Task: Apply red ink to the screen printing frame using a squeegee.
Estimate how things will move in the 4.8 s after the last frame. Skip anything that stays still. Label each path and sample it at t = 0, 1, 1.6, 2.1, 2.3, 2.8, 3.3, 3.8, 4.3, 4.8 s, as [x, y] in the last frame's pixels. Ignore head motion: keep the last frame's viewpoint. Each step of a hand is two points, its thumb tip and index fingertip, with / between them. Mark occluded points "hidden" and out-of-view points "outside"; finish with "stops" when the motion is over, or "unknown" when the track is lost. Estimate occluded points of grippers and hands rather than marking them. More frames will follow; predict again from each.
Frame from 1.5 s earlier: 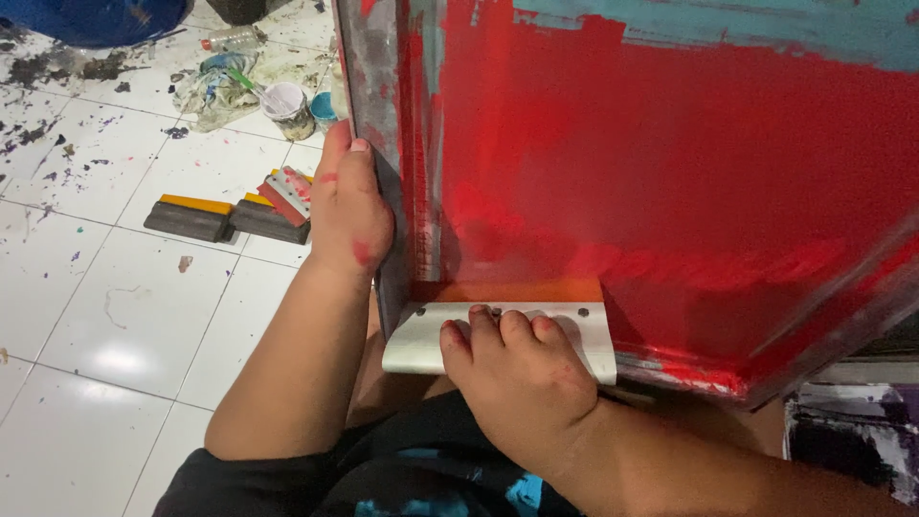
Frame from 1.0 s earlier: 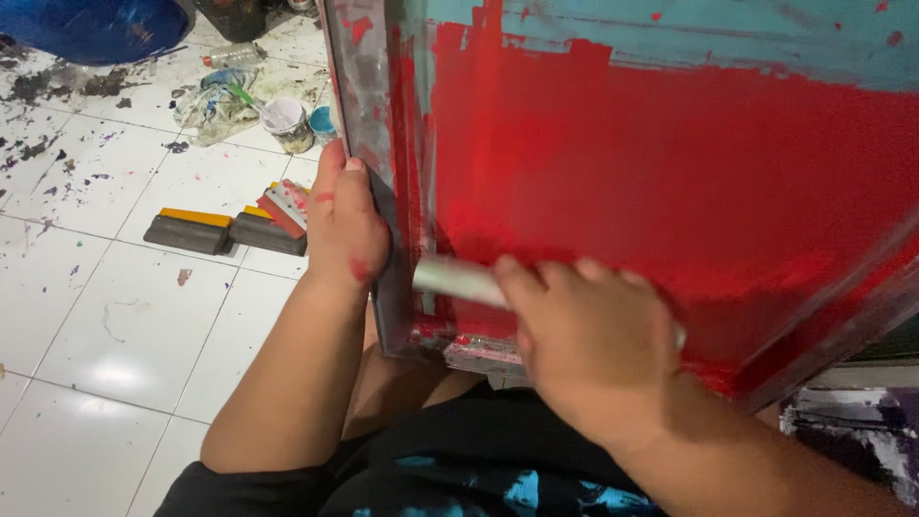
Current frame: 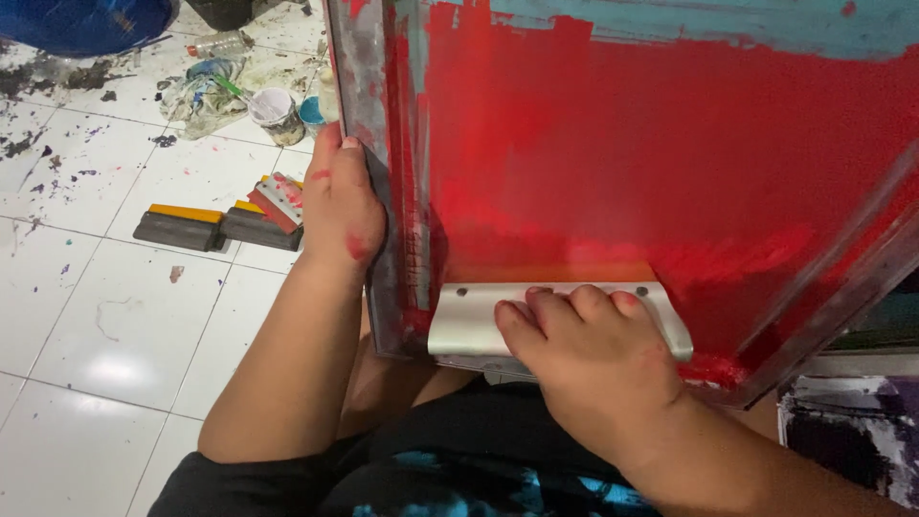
metal-handled squeegee with orange-red blade: [557, 312] outside [896, 230] [822, 226] [809, 234] [806, 245] [809, 242] [808, 237] [787, 240] [818, 241]
aluminium screen printing frame with red ink: [632, 72] [681, 55] [643, 82] [621, 124] [619, 140] [620, 160] [623, 159] [638, 153] [637, 156] [627, 160]
left hand: [342, 145]/[370, 153] [363, 125]/[379, 142] [408, 113]/[419, 133] [433, 136]/[436, 150] [443, 139]/[444, 153] [455, 148]/[451, 163] [460, 162]/[449, 175] [492, 160]/[471, 174] [470, 207]/[451, 240] [454, 225]/[455, 246]
right hand: [544, 338]/[520, 315] outside outside/[888, 229] [872, 229]/[849, 219] [859, 232]/[850, 228] [869, 238]/[840, 227] [867, 228]/[838, 226] [862, 222]/[840, 229] [838, 225]/[808, 236] [878, 230]/[853, 230]

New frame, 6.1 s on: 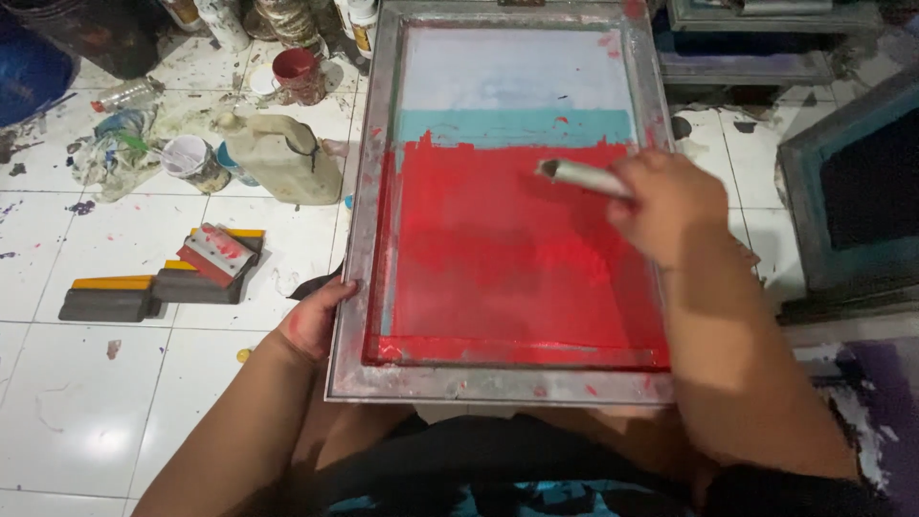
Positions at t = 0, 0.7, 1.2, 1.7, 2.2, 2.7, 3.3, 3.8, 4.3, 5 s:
metal-handled squeegee with orange-red blade: [610, 182] [635, 180] [567, 209] [598, 190] [584, 176] [583, 197] [592, 200] [595, 214] [566, 210] [470, 192]
left hand: [361, 287]/[377, 276] [367, 284]/[379, 287] [370, 299]/[384, 301] [368, 305]/[375, 302] [374, 304]/[384, 302] [370, 304]/[379, 305] [358, 303]/[385, 310] [364, 299]/[382, 299] [358, 279]/[393, 289] [376, 298]/[382, 290]
right hand: [612, 211]/[618, 179] [624, 195]/[645, 176] [570, 223]/[579, 197] [622, 208]/[623, 176] [604, 197]/[607, 168] [603, 221]/[595, 188] [622, 215]/[636, 167] [593, 230]/[609, 194] [572, 233]/[586, 209] [484, 215]/[491, 195]

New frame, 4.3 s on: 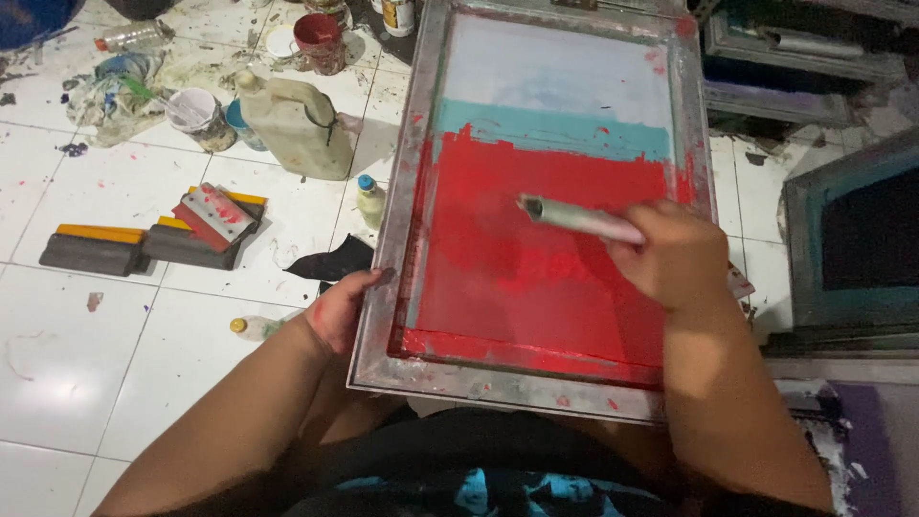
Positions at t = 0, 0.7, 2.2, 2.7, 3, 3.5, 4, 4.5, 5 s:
metal-handled squeegee with orange-red blade: [606, 225] [507, 194] [502, 272] [500, 298] [508, 239] [503, 161] [500, 261] [501, 340] [525, 314]
left hand: [385, 268]/[415, 282] [396, 288]/[400, 281] stops
right hand: [610, 249]/[625, 227] [519, 218]/[527, 199] [519, 296]/[515, 269] [516, 311]/[511, 283] [520, 242]/[526, 216] [522, 184]/[517, 150] [518, 287]/[506, 254] [525, 358]/[511, 330] [556, 333]/[546, 309]

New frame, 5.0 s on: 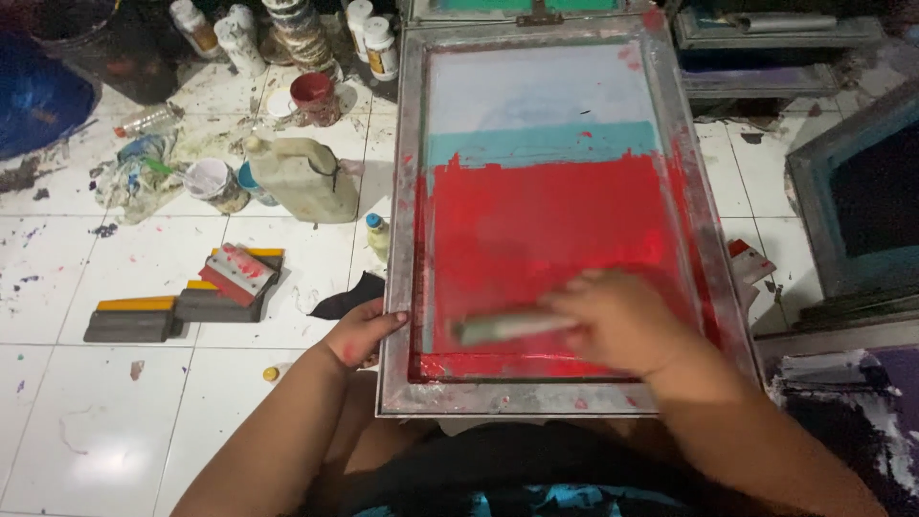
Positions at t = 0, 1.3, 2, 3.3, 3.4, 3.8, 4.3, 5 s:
metal-handled squeegee with orange-red blade: [534, 319] [623, 253] [656, 338] [611, 149] [608, 151] [608, 163] [623, 230] [643, 306]
left hand: [411, 314]/[414, 309] [393, 339]/[413, 347] [379, 354]/[409, 353] [389, 352]/[400, 348] [389, 354]/[400, 343] [391, 352]/[399, 338] [396, 348]/[405, 332] [401, 342]/[409, 323]
right hand: [567, 333]/[553, 311] [644, 275]/[640, 256] [688, 358]/[684, 349] [636, 160]/[628, 153] [630, 167]/[630, 155] [631, 179]/[635, 172] [646, 249]/[648, 236] [670, 330]/[672, 322]

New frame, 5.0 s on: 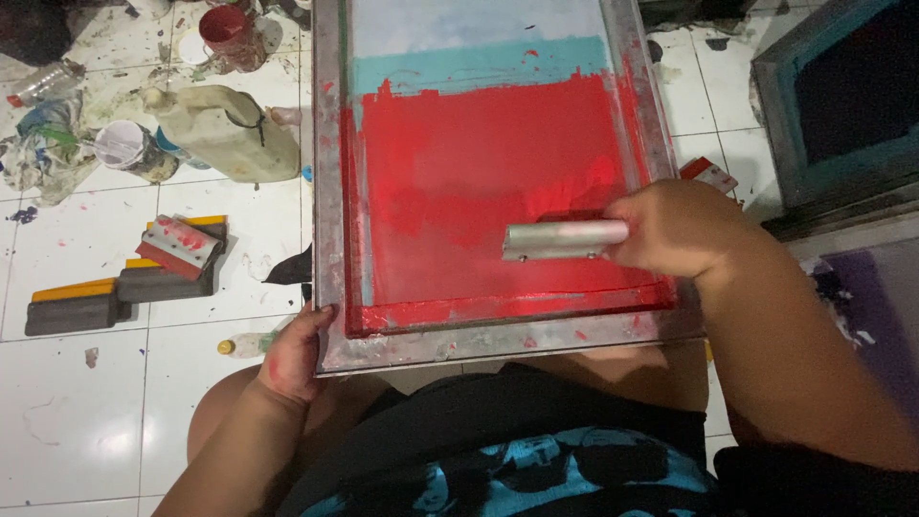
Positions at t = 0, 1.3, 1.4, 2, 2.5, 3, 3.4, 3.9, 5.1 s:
metal-handled squeegee with orange-red blade: [586, 240] [579, 237] [578, 257] [561, 206] [550, 258] [491, 273] [437, 291] [429, 241] [410, 210]
left hand: [337, 305]/[347, 284] [332, 312]/[350, 303] [331, 312]/[352, 300] [334, 314]/[350, 299] [334, 317]/[348, 302] [327, 306]/[351, 299] [330, 310]/[350, 300] [336, 303]/[359, 282] [330, 303]/[356, 282]
right hand: [614, 263]/[618, 253] [605, 259]/[589, 221] [603, 276]/[593, 247] [586, 229]/[572, 195] [572, 276]/[571, 256] [515, 292]/[517, 262] [457, 304]/[454, 266] [447, 263]/[444, 224] [425, 232]/[424, 192]

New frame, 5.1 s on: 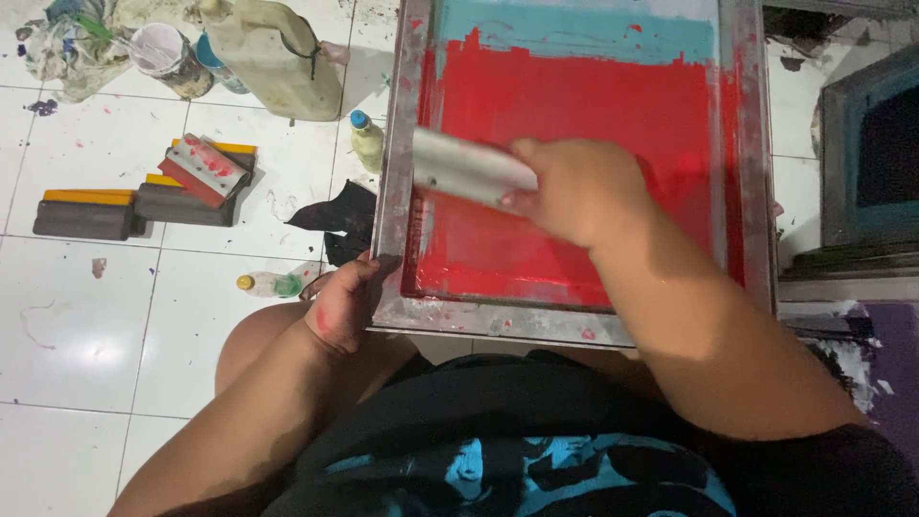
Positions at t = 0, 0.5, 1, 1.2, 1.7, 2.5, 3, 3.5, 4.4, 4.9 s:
metal-handled squeegee with orange-red blade: [494, 175] [502, 236] [495, 158] [500, 119] [520, 92] [520, 251] [515, 251] [514, 162] [526, 253] [529, 259]
aluminium screen printing frame with red ink: [577, 83] [581, 81] [567, 79] [569, 74] [565, 65] [570, 77] stops
left hand: [385, 258]/[409, 241] [376, 256]/[408, 248] [372, 256]/[410, 243] [366, 254]/[407, 248] [362, 245]/[413, 241] [360, 242]/[408, 234] [361, 244]/[407, 237] [364, 244]/[407, 237] stops
right hand: [508, 202]/[511, 159] [530, 248]/[521, 202] [518, 180]/[525, 144] [521, 142]/[526, 110] [546, 110]/[542, 83] [551, 269]/[532, 235] [538, 270]/[540, 237] [530, 190]/[538, 159] [552, 275]/[547, 243] [553, 284]/[550, 251]

